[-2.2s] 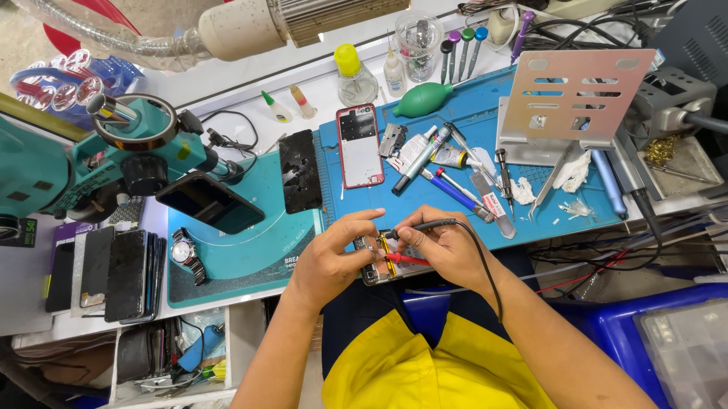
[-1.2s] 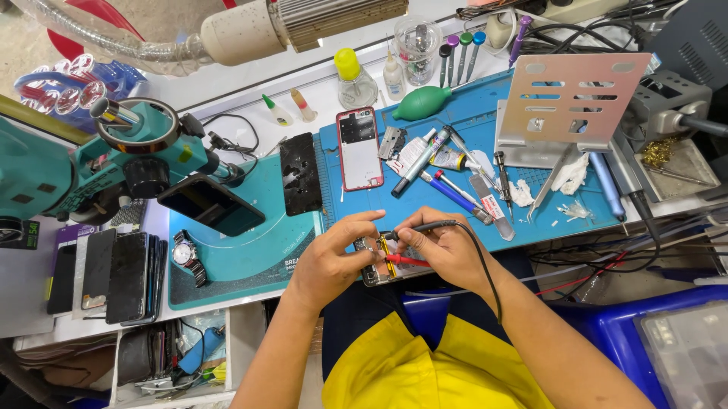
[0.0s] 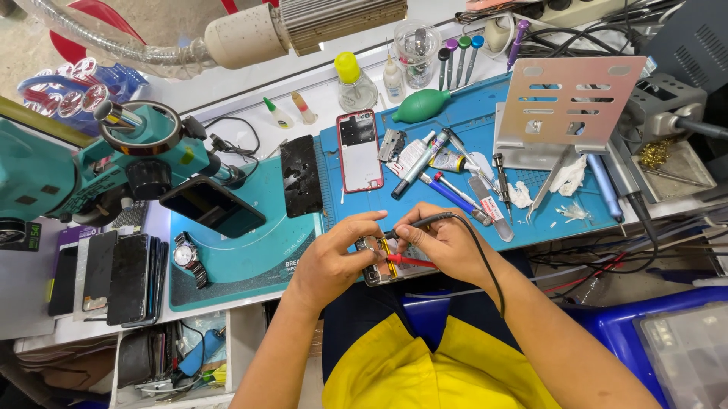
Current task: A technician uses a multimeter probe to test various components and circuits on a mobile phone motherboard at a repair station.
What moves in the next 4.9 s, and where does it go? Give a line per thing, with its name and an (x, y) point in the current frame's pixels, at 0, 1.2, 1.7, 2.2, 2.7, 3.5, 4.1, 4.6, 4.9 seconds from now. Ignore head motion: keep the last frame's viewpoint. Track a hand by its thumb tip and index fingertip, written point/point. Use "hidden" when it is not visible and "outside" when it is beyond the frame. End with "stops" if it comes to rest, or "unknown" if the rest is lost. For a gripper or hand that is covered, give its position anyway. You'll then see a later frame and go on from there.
black multimeter probe: (419, 224) (422, 228) (422, 228) (422, 228) (421, 229) (412, 247) (440, 237) (433, 224) (429, 226)
red multimeter probe: (411, 261) (409, 261) (410, 262) (410, 262) (409, 262) (430, 260) (446, 258) (434, 247) (427, 240)
left hand: (387, 248)/(373, 259) (384, 250)/(370, 261) (384, 249)/(369, 261) (384, 249)/(370, 262) (384, 250)/(368, 262) (382, 247)/(368, 259) (362, 245)/(380, 236) (364, 246)/(375, 233) (364, 243)/(373, 232)
right hand: (395, 225)/(394, 235) (398, 227)/(396, 239) (399, 228)/(396, 237) (400, 229)/(397, 238) (400, 229)/(397, 239) (401, 257)/(395, 256) (451, 265)/(424, 232) (447, 250)/(414, 231) (431, 245)/(419, 223)

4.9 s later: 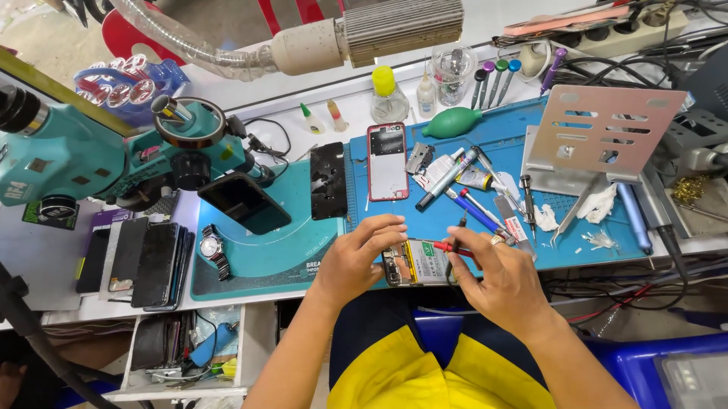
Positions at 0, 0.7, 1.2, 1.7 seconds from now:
black multimeter probe: (458, 236) (428, 243) (427, 242) hidden
red multimeter probe: (455, 250) (438, 252) (434, 249) (439, 259)
left hand: (391, 248)/(403, 237) (398, 252)/(401, 252) (400, 250)/(401, 254) (395, 250)/(395, 255)
right hand: (458, 255)/(448, 232) (440, 259)/(423, 250) (435, 260)/(414, 246) (441, 273)/(414, 250)

